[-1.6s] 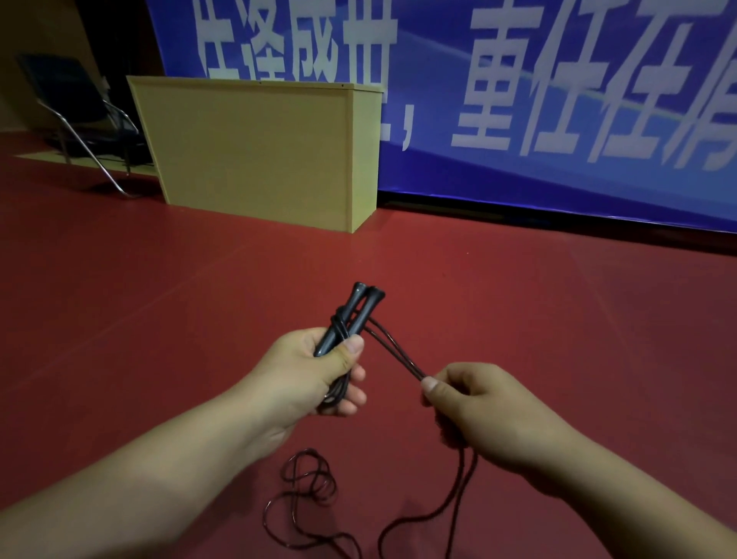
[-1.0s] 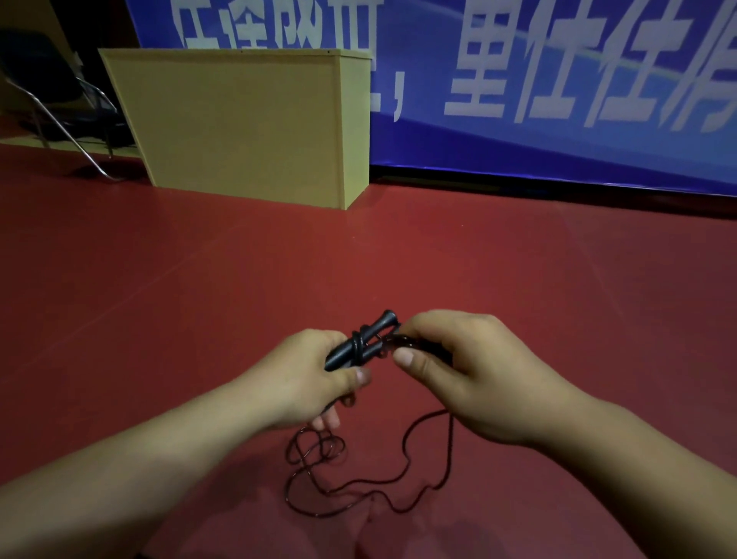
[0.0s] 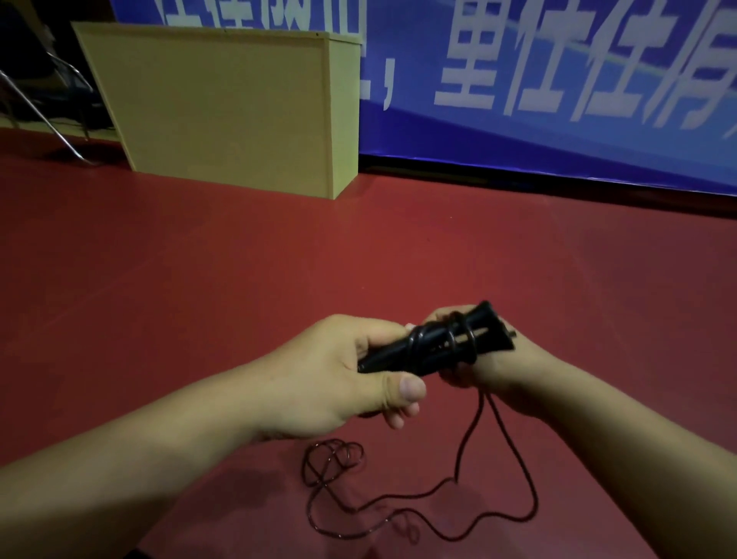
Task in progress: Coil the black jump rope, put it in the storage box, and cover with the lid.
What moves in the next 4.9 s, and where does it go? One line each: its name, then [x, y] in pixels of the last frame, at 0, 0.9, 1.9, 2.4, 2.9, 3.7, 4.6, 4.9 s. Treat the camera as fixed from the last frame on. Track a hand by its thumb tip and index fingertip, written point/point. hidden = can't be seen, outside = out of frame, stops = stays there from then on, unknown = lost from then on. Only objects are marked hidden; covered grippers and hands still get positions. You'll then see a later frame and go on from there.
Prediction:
black jump rope: [424, 350] [327, 290] [408, 376] [380, 297] [340, 289] [365, 347] [420, 386] [425, 362]
left hand: [425, 386]/[428, 375] [337, 303]/[340, 312] [409, 401]/[408, 401] [398, 306]/[400, 334] [347, 302]/[341, 309] [364, 369]/[349, 373] [414, 407]/[401, 413] [419, 397]/[427, 393]
right hand: [424, 349]/[427, 355] [401, 322]/[411, 337] [426, 315]/[428, 308] [399, 309]/[385, 330] [374, 350]/[375, 355] [383, 343]/[370, 349] [422, 338]/[430, 331] [417, 315]/[420, 332]

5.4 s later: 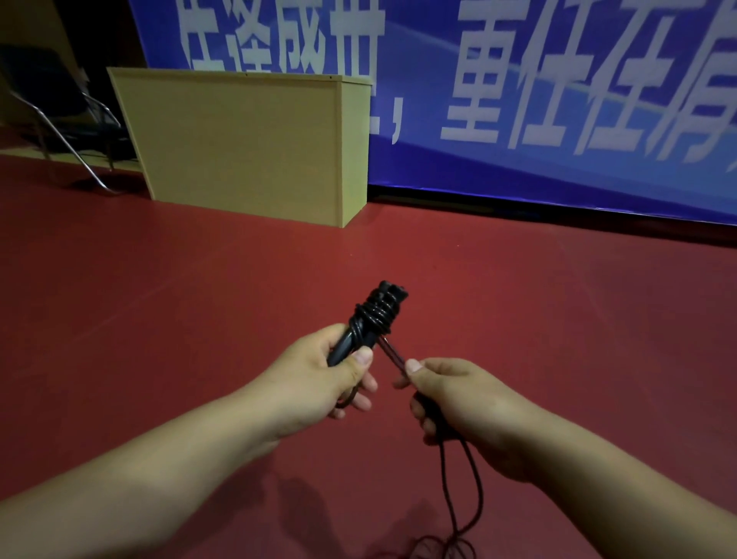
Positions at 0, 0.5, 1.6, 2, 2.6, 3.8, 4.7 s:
black jump rope: [364, 328] [333, 321] [429, 420] [456, 448] [406, 318] [393, 380] [455, 447]
left hand: [367, 349]/[376, 349] [340, 334]/[347, 340] [417, 446]/[389, 430] [440, 474]/[441, 448] [415, 340]/[400, 355] [388, 399]/[382, 388] [419, 458]/[422, 456]
right hand: [403, 361]/[394, 389] [385, 390]/[387, 408] [436, 344]/[437, 365] [441, 374]/[445, 379] [415, 344]/[405, 383] [408, 369]/[414, 386] [443, 384]/[443, 373]

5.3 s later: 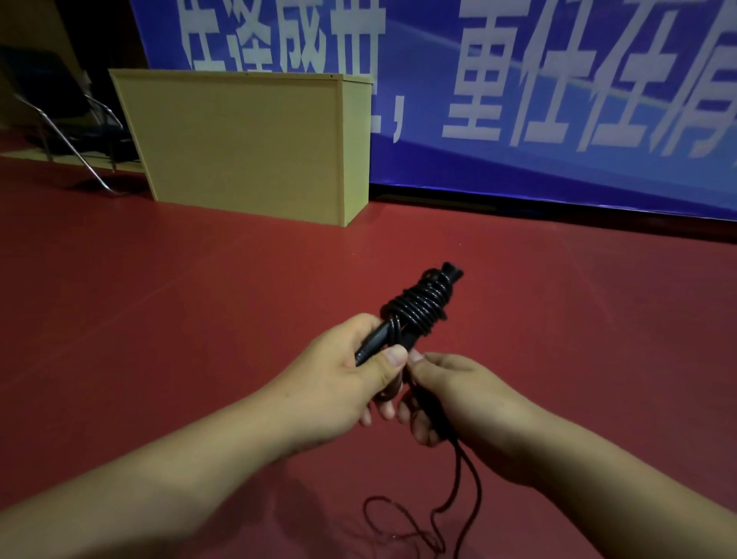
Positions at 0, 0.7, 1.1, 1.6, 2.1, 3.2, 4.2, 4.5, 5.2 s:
black jump rope: [401, 322] [354, 313] [368, 314] [402, 413] [414, 433] [381, 310] [358, 348] [388, 390] [436, 465]
left hand: [400, 350]/[402, 357] [356, 331]/[347, 340] [361, 333]/[346, 331] [397, 421]/[384, 398] [397, 445]/[391, 429] [375, 324]/[378, 344] [349, 358]/[333, 367] [377, 398]/[363, 398] [398, 462]/[399, 455]
right hand: [403, 351]/[390, 385] [392, 372]/[404, 387] [389, 363]/[405, 384] [395, 382]/[412, 387] [413, 398]/[423, 394] [386, 373]/[378, 378] [384, 385]/[411, 415] [406, 358]/[412, 395] [400, 378]/[410, 372]

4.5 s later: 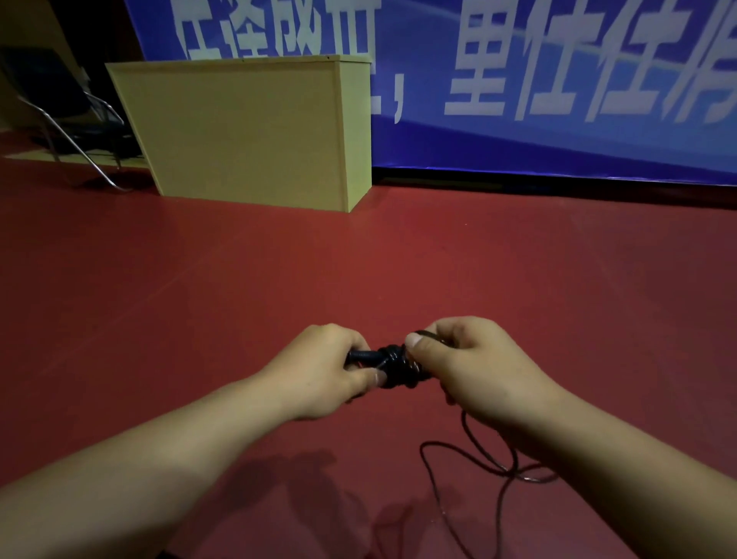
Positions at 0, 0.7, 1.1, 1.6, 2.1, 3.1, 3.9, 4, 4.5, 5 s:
black jump rope: [391, 364] [438, 432] [425, 312] [377, 292] [346, 302] [414, 419] [427, 321] [412, 310] [388, 318] [378, 351]
left hand: [381, 373]/[369, 373] [401, 429]/[402, 423] [396, 328]/[403, 337] [361, 301]/[352, 324] [333, 310]/[321, 321] [389, 395]/[391, 397] [392, 334]/[395, 332] [382, 319]/[385, 323] [366, 318]/[354, 331] [368, 347]/[345, 347]
right hand: [406, 332]/[414, 367] [402, 352]/[412, 346] [403, 337]/[409, 362] [379, 348]/[388, 357] [368, 366]/[382, 394] [406, 359]/[424, 357] [415, 354]/[410, 371] [399, 366]/[395, 375] [365, 394]/[377, 391] [384, 387]/[392, 388]

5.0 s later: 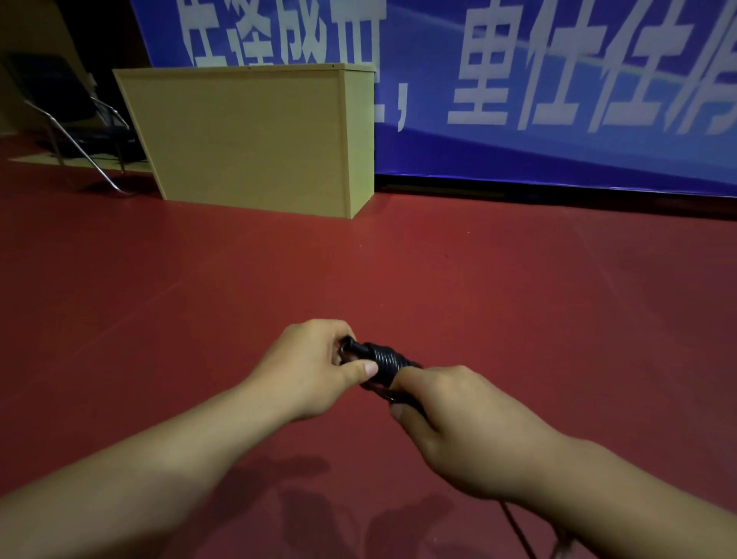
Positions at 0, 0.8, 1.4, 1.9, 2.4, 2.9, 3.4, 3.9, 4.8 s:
black jump rope: [385, 364] [450, 451] [437, 333] [395, 313] [390, 344] [379, 389] [437, 425] [449, 396] [385, 345]
left hand: [374, 359]/[350, 359] [415, 409]/[405, 418] [392, 323]/[403, 337] [361, 314]/[375, 325] [369, 331]/[356, 352] [374, 376]/[361, 378] [401, 379]/[397, 400] [395, 347]/[399, 369] [357, 325]/[357, 351]
right hand: [390, 402]/[399, 404] [419, 381]/[441, 384] [405, 353]/[418, 383] [361, 409]/[363, 384] [352, 422]/[393, 427] [391, 391]/[400, 399] [414, 371]/[425, 380] [422, 349]/[417, 374] [365, 420]/[373, 410]

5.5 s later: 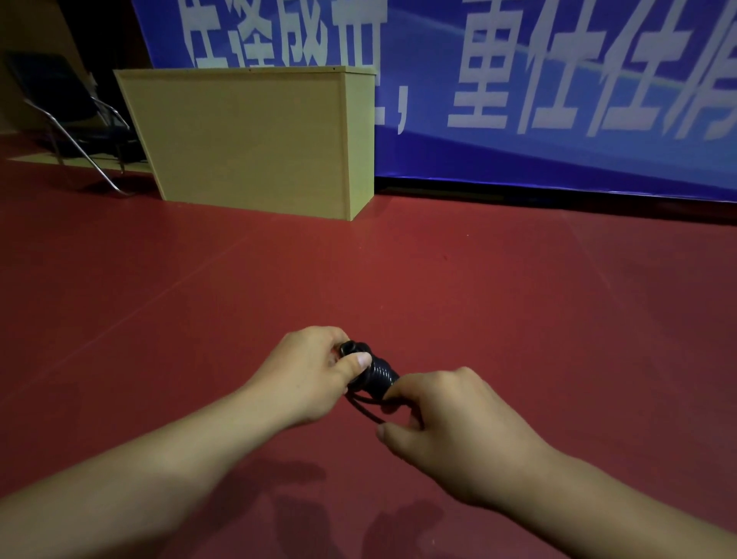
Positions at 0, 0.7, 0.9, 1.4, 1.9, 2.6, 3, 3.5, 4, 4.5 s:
black jump rope: [377, 375] [395, 416] [423, 433] [448, 431] [431, 412] [381, 375] [348, 392] [351, 390] [357, 420] [356, 425]
left hand: [364, 351]/[349, 368] [378, 377]/[361, 393] [395, 384]/[383, 400] [407, 371]/[406, 398] [382, 341]/[396, 370] [351, 276]/[424, 327] [367, 279]/[386, 358] [401, 323]/[406, 354] [415, 377]/[415, 382] [417, 378]/[411, 379]
right hand: [376, 420]/[376, 388] [409, 367]/[410, 383] [414, 351]/[421, 364] [416, 345]/[422, 360] [407, 336]/[408, 356] [384, 316]/[389, 331] [376, 328]/[387, 363] [399, 333]/[392, 325] [413, 346]/[397, 332] [409, 343]/[396, 338]

